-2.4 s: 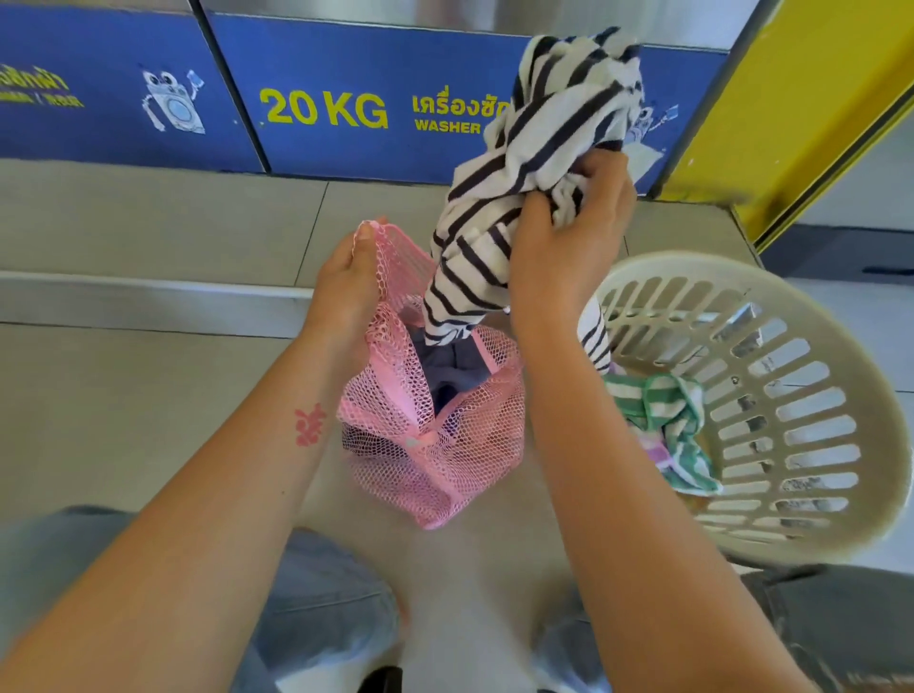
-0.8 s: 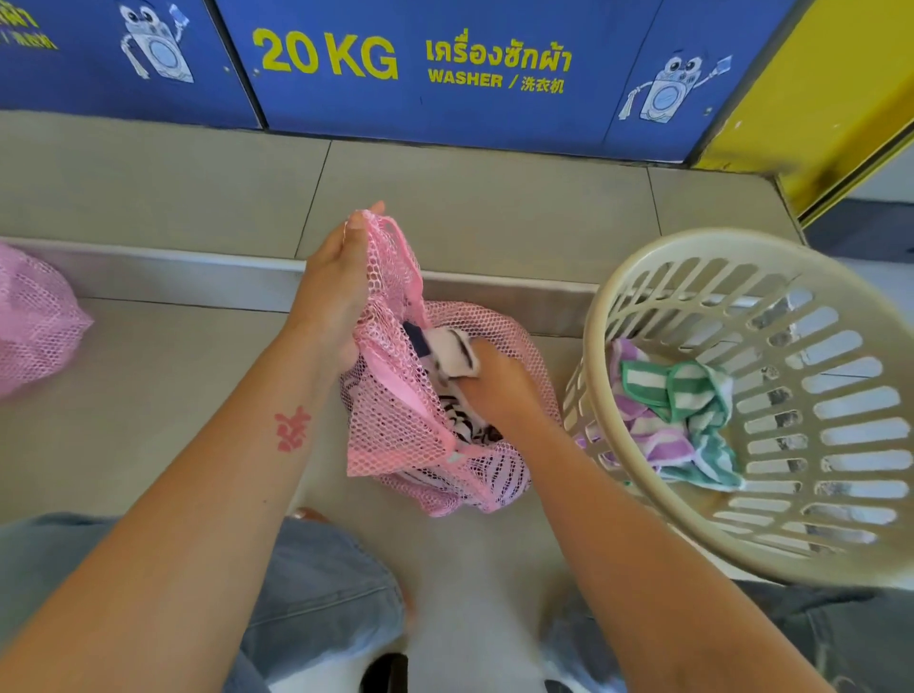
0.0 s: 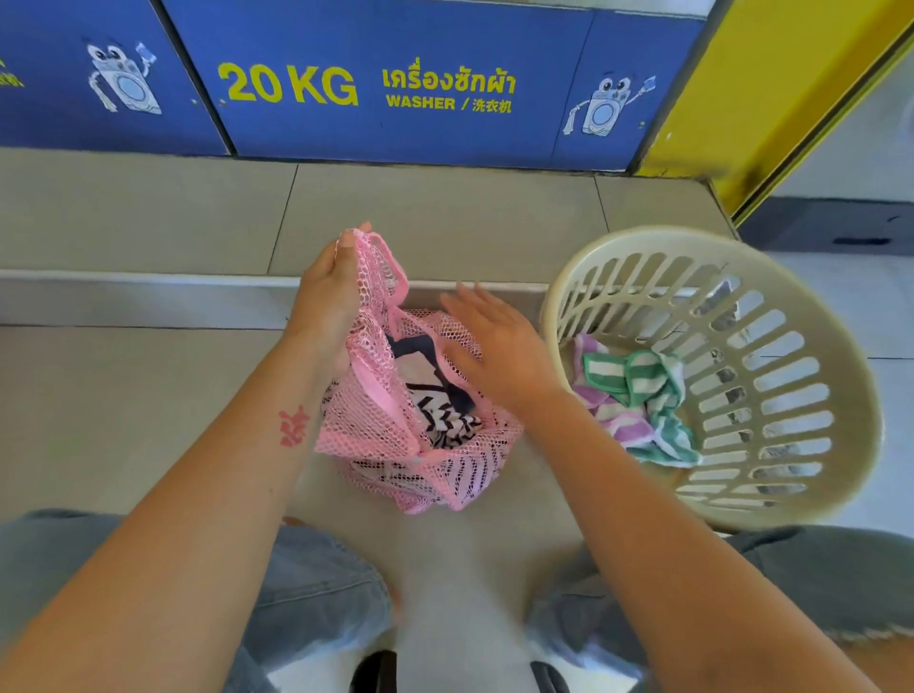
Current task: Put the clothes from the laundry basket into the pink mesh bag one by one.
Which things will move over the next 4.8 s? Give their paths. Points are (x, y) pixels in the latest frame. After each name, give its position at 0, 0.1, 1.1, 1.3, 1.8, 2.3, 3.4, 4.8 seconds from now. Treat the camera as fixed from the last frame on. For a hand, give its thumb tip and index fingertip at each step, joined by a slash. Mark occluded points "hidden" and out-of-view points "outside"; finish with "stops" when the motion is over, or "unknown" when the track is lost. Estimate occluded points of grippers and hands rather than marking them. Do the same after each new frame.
pink mesh laundry bag: (414, 400) (422, 400) (457, 383) (457, 383) (445, 390) (414, 399) (378, 383) (391, 396)
green and white striped garment: (646, 397) (646, 397) (629, 373) (625, 372) (669, 289) (540, 149) (389, 344) (389, 352)
left hand: (348, 228)/(376, 221) (357, 228)/(385, 224) (423, 242)/(436, 237) (423, 241)/(436, 235) (374, 234)/(389, 224) (311, 230)/(337, 227) (299, 210)/(326, 194) (316, 233)/(348, 222)
right hand: (442, 336)/(445, 293) (496, 312)/(506, 271) (605, 376)/(651, 360) (636, 379)/(644, 365) (707, 259)/(711, 237) (546, 89)/(549, 68) (414, 423)/(387, 392) (399, 391)/(395, 347)

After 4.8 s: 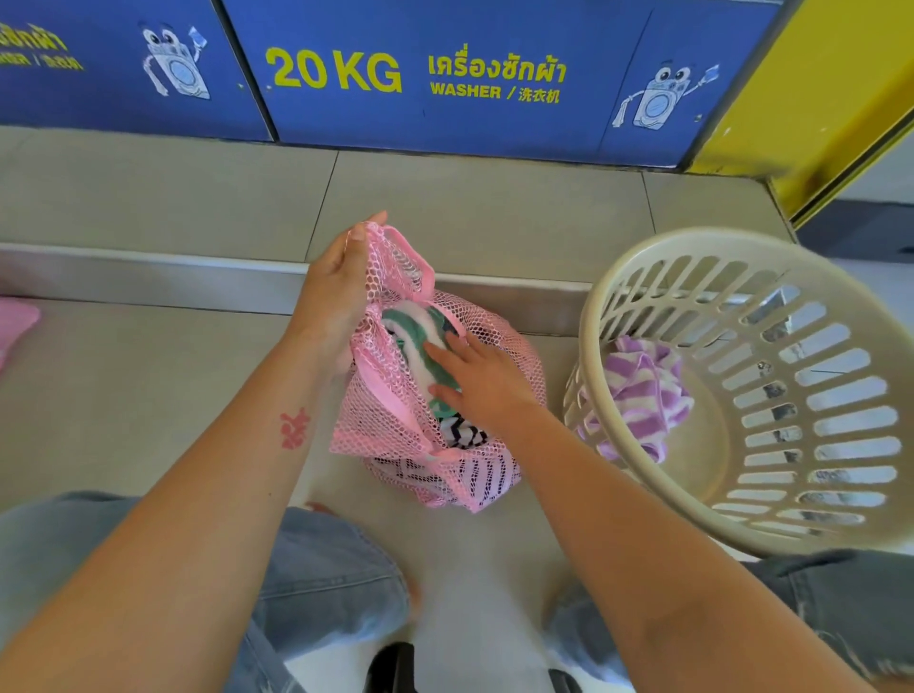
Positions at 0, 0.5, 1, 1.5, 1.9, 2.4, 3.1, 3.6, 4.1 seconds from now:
pink mesh laundry bag: (426, 393) (461, 397) (487, 380) (495, 375) (487, 386) (445, 409) (422, 382) (416, 366) (422, 391)
green and white striped garment: (421, 346) (455, 366) stops
purple and white striped garment: (643, 391) (643, 391) (643, 391) (636, 383) (652, 328) (531, 319) (442, 327) (412, 312) (421, 393)
left hand: (360, 223)/(392, 212) (399, 232)/(418, 214) (437, 241)/(443, 221) (454, 241)/(459, 225) (441, 244)/(453, 225) (365, 235)/(391, 219) (386, 226)/(417, 211) (362, 225)/(395, 209) (369, 239)/(403, 221)
right hand: (431, 387)/(429, 341) (610, 313)/(641, 276) (593, 420)/(625, 349) (613, 411)/(619, 375) (627, 332)/(639, 316) (491, 322)/(485, 305) (410, 393)/(408, 337) (400, 365)/(402, 334) (441, 301)/(449, 263)

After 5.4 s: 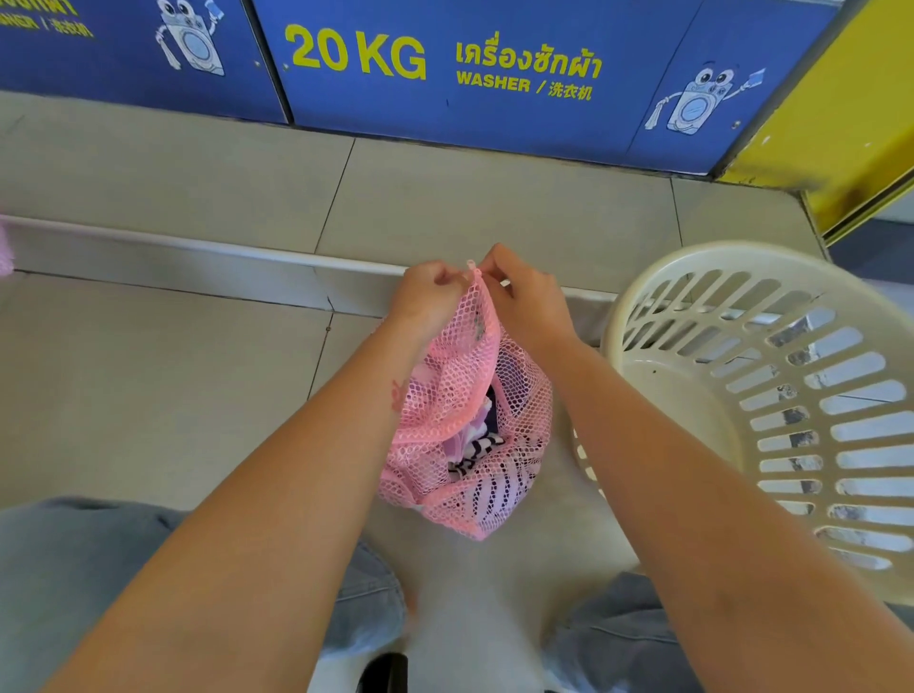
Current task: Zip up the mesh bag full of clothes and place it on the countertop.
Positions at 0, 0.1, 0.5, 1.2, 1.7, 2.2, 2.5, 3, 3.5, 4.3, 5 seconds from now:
pink mesh laundry bag: (466, 414) (466, 416) (456, 413) (439, 395) (450, 403) (444, 391) (446, 407) (443, 407) (438, 401) (439, 395) (419, 391)
left hand: (470, 267)/(470, 287) (464, 272)/(467, 278) (453, 280)/(456, 285) (364, 232)/(360, 238) (493, 324)/(466, 348) (444, 265)/(436, 279) (462, 334)/(481, 282) (482, 367)/(487, 368) (496, 342)/(449, 354) (416, 337)/(408, 315) (398, 370)/(342, 308)
right hand: (480, 272)/(484, 281) (486, 275)/(477, 280) (463, 272)/(464, 275) (506, 354)/(505, 353) (494, 359)/(500, 349) (523, 438)/(521, 408) (524, 430)/(528, 408) (513, 424)/(506, 390) (505, 441)/(521, 414) (490, 377)/(499, 385) (483, 389)/(550, 392)

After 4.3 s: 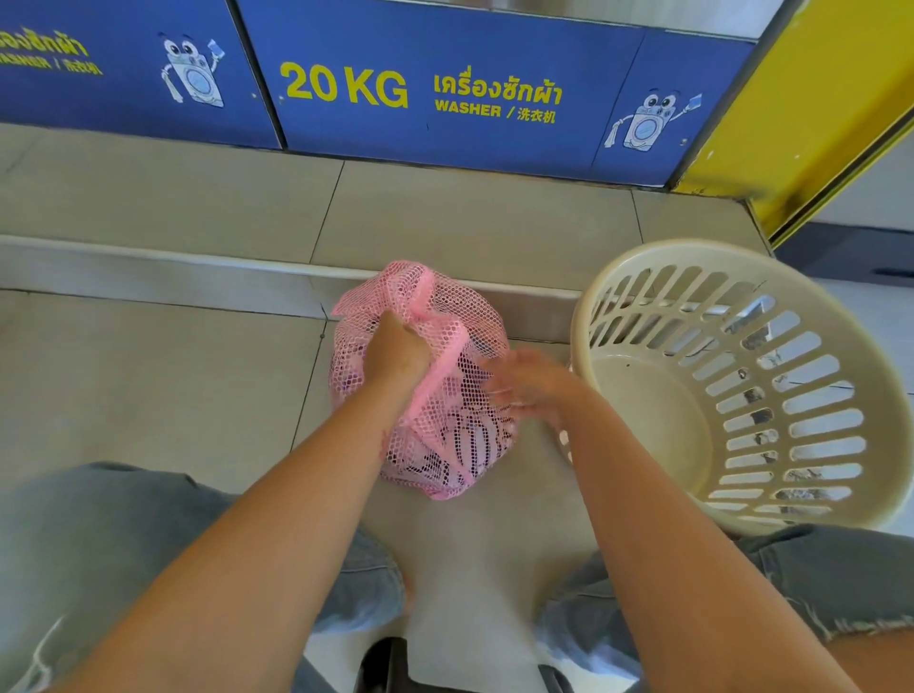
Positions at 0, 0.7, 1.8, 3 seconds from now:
pink mesh laundry bag: (428, 380) (410, 383) (435, 242) (451, 153)
black and white striped garment: (460, 440) (460, 440) (457, 301) (467, 181)
purple and white striped garment: (436, 364) (436, 364) (385, 151) (441, 70)
left hand: (406, 327)/(398, 309) (391, 362)/(337, 309) (376, 211)/(378, 214) (452, 182)/(440, 136)
right hand: (474, 360)/(483, 369) (469, 379)/(531, 382) (498, 211)/(538, 192) (483, 205)/(515, 168)

